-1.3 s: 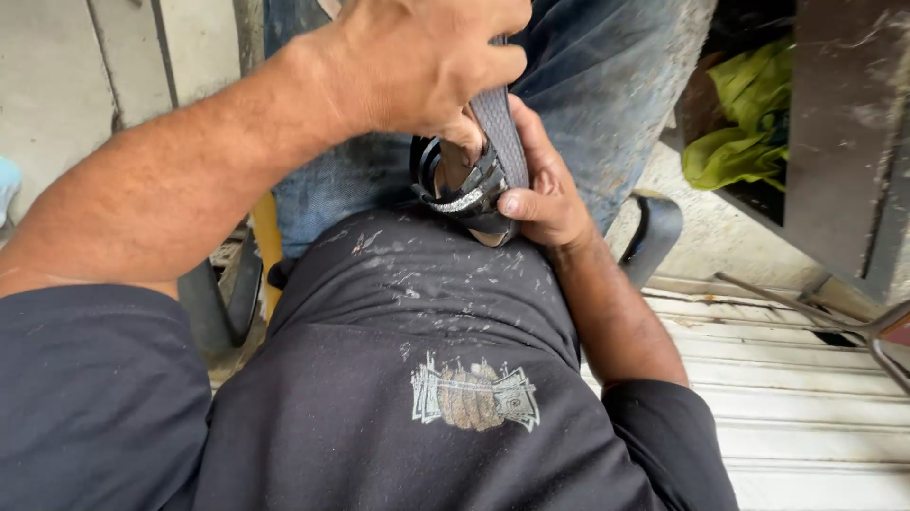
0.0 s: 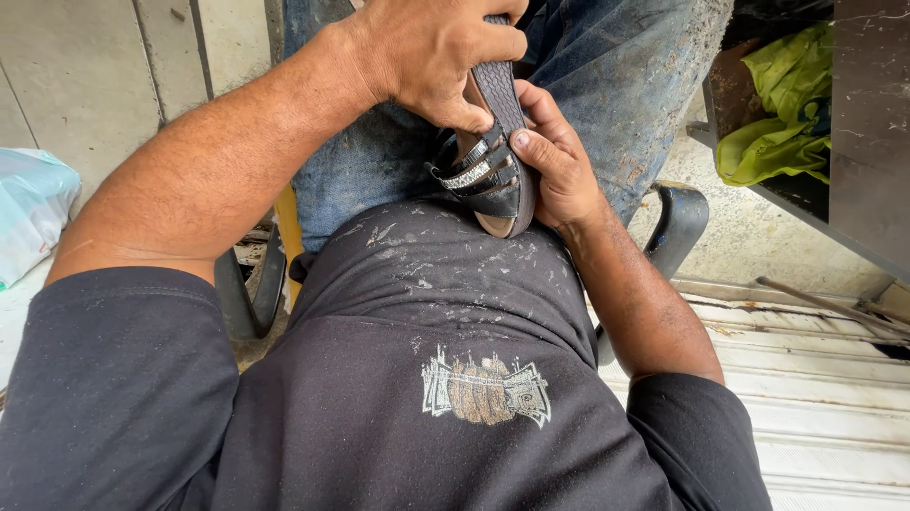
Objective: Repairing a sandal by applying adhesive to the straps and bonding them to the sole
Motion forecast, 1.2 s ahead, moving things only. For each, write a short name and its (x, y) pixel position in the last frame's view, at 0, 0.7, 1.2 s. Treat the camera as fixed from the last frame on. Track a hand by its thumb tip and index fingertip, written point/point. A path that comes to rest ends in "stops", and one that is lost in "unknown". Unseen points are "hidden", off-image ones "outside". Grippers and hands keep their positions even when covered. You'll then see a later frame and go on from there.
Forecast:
right hand: (515, 139)/(502, 87) (520, 122)/(499, 89) (531, 105)/(502, 88)

